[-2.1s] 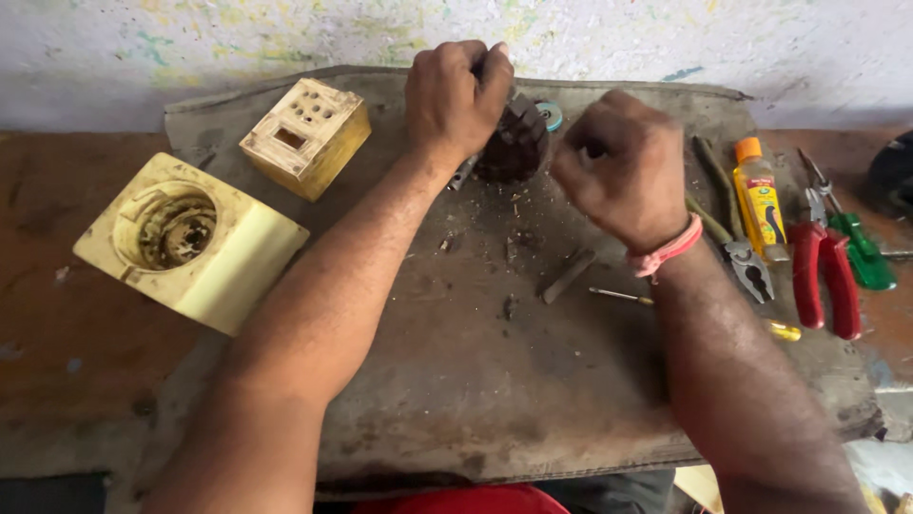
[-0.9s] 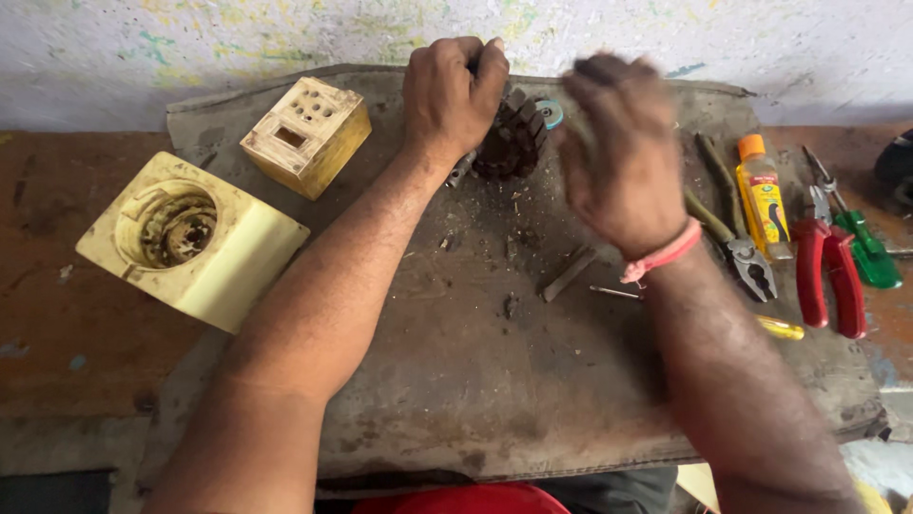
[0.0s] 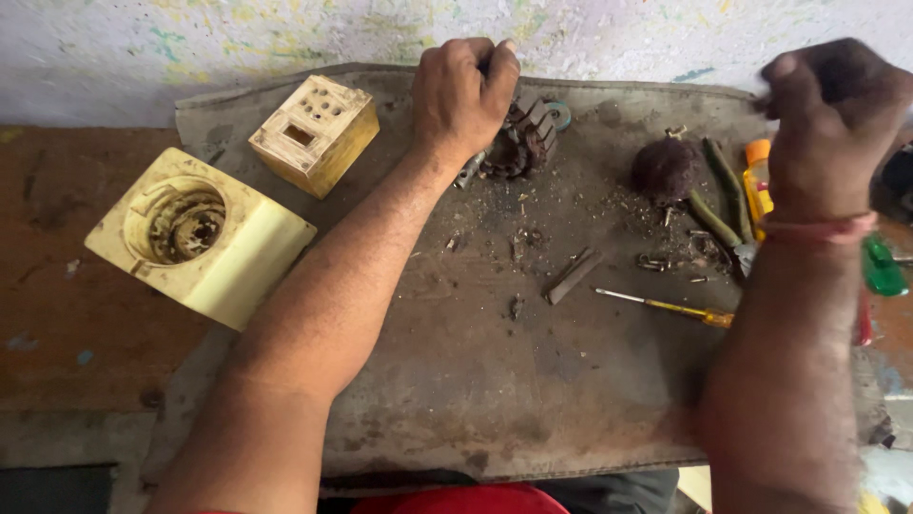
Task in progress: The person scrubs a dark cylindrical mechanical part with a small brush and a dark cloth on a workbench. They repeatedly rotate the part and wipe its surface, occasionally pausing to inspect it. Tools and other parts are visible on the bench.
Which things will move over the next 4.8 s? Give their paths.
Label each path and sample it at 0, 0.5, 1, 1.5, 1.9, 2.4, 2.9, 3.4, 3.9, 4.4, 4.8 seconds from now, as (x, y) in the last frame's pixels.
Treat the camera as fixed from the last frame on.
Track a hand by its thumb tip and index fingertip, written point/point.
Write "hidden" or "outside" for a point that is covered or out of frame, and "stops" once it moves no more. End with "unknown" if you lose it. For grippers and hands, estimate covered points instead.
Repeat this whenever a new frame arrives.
right hand: (767, 83)/(760, 85) (572, 144)/(591, 79) (577, 155)/(574, 167) (786, 91)/(801, 74) (551, 173)/(585, 86) (609, 136)/(622, 156) (763, 93)/(767, 90) (573, 153)/(566, 98) (560, 188)/(559, 184) (629, 203)/(622, 211) (754, 94)/(760, 70)

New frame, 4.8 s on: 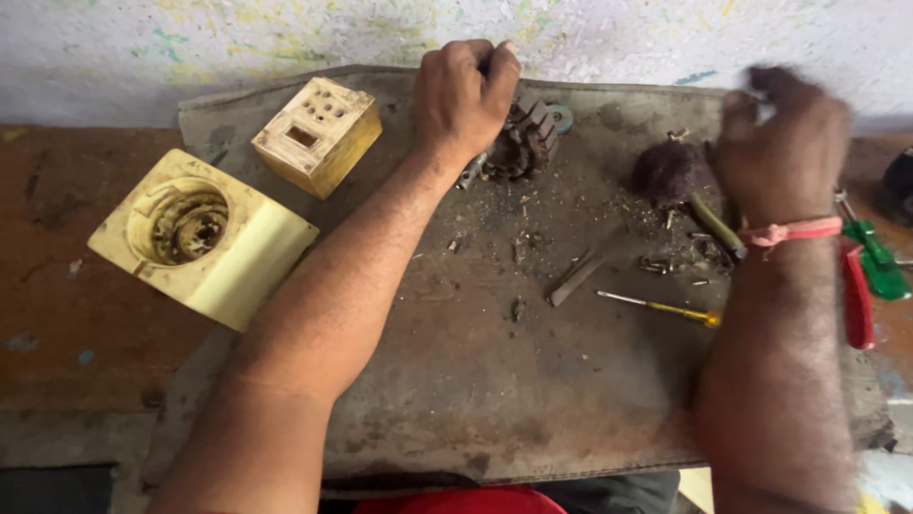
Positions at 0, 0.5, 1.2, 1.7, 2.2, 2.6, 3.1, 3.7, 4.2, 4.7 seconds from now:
right hand: (746, 97)/(751, 74) (558, 140)/(561, 99) (608, 194)/(607, 201) (731, 100)/(734, 95) (560, 171)/(545, 98) (558, 174)/(555, 188) (691, 99)/(707, 89) (550, 193)/(559, 200) (662, 116)/(677, 82) (560, 152)/(563, 151)

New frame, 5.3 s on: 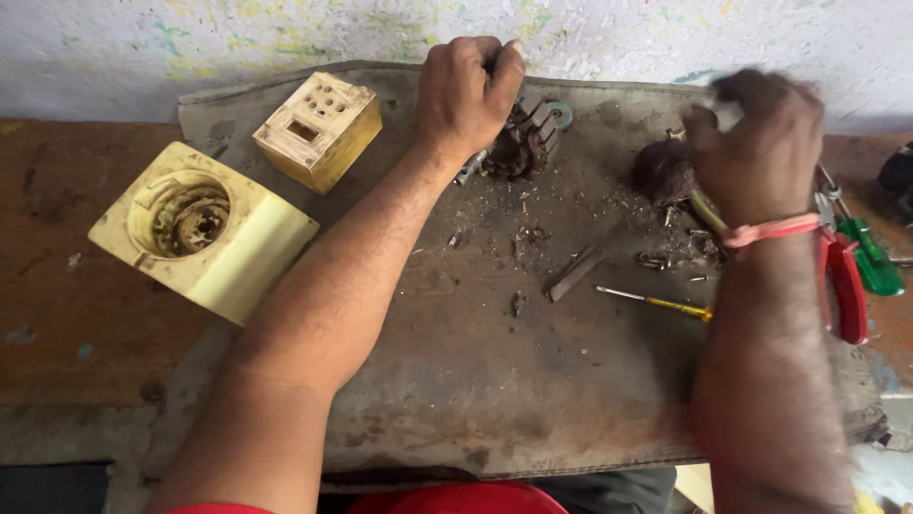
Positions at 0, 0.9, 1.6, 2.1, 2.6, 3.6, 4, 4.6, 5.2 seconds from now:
right hand: (698, 103)/(714, 86) (687, 84)/(682, 107) (833, 78)/(867, 50) (564, 156)/(568, 127) (693, 81)/(687, 103) (570, 152)/(571, 114) (652, 110)/(647, 121) (840, 76)/(863, 65) (560, 159)/(572, 132)

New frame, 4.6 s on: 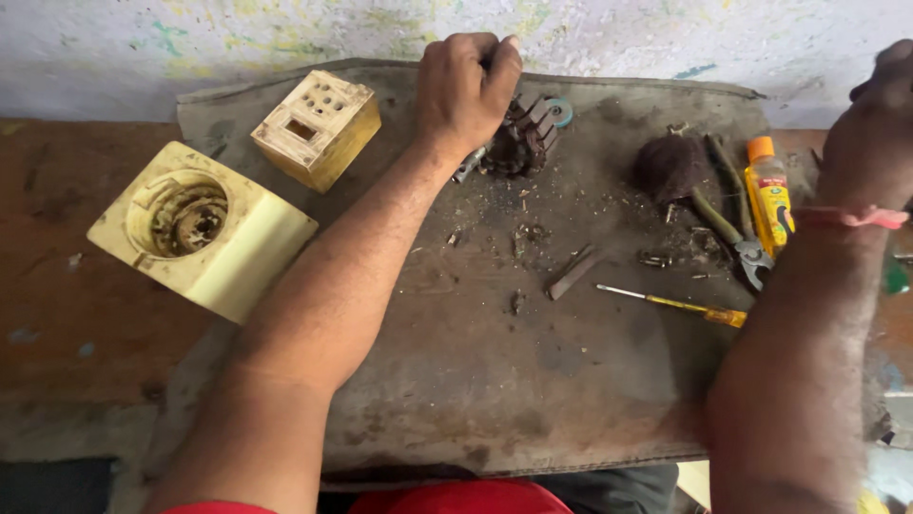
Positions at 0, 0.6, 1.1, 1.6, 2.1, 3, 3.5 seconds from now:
right hand: (846, 71)/(869, 59) (561, 155)/(573, 128) (853, 74)/(845, 78) (660, 109)/(704, 40) (549, 168)/(553, 165) (790, 96)/(781, 79) (550, 160)/(560, 112)

